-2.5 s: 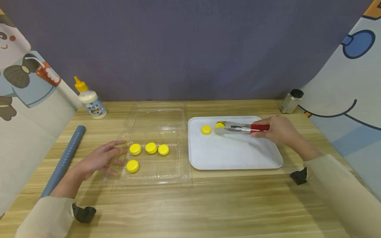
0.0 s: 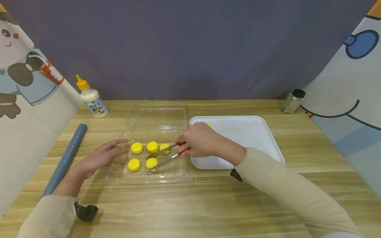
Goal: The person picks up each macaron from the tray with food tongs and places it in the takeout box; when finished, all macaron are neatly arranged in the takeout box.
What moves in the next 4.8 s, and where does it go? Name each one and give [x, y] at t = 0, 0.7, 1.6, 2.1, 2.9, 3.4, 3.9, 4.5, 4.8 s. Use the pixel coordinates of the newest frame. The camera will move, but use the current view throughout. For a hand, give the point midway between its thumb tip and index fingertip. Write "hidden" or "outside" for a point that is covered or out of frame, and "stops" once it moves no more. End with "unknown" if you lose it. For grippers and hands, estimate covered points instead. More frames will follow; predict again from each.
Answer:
metal tongs with red handles: [175, 151] [196, 134] [238, 126] [234, 128] [233, 129] [232, 129] [213, 135] [193, 149] [191, 149]
yellow macaron: [210, 127] [210, 127] [210, 127] [210, 127] [208, 128] [204, 129] [182, 140] [167, 159] [166, 160]
right hand: [182, 152] [203, 137] [245, 127] [242, 130] [240, 131] [239, 132] [221, 137] [200, 150] [198, 151]

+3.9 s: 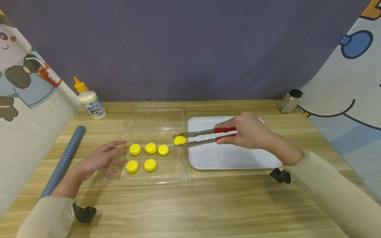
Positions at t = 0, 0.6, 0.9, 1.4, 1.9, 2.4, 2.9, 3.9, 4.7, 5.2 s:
metal tongs with red handles: [211, 136] [191, 149] [189, 149] [186, 150] [184, 151] [185, 152] [186, 153] [221, 127] [271, 126] [296, 136]
yellow macaron: [180, 141] [165, 159] [164, 160] [164, 162] [164, 164] stops
right hand: [218, 138] [198, 150] [196, 151] [194, 153] [191, 154] [193, 154] [193, 154] [230, 130] [278, 129] [303, 141]

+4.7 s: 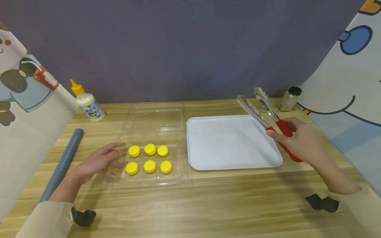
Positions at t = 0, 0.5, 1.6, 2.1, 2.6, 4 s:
metal tongs with red handles: [271, 125] [296, 135] [295, 145] stops
left hand: [123, 148] [123, 148] [123, 149] [123, 149] [122, 149] [123, 131]
right hand: [277, 128] [303, 139] [300, 154] [309, 136] [304, 130] [193, 120]

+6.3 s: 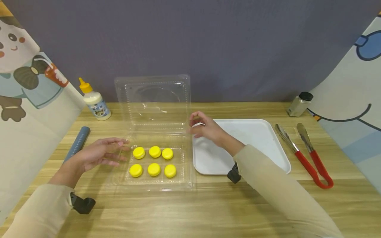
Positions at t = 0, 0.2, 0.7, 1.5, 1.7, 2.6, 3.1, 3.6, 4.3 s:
clear plastic hinged takeout box: [155, 144] [155, 143] [154, 146] [152, 155] [153, 158] [153, 158] [154, 157] [154, 157] [157, 151]
left hand: [126, 144] [125, 145] [124, 146] [115, 134] [120, 139] [123, 145] [121, 145] [109, 186] [114, 178]
right hand: [190, 126] [190, 129] [194, 127] [191, 130] [190, 136] [194, 178] stops

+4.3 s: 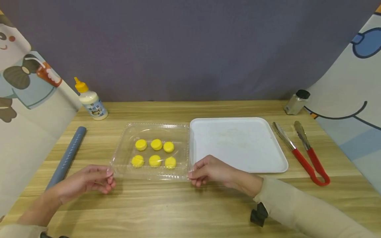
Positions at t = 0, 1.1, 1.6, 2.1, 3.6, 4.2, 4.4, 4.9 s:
right hand: [191, 181] [193, 180] [195, 180] [199, 179] [193, 181] stops

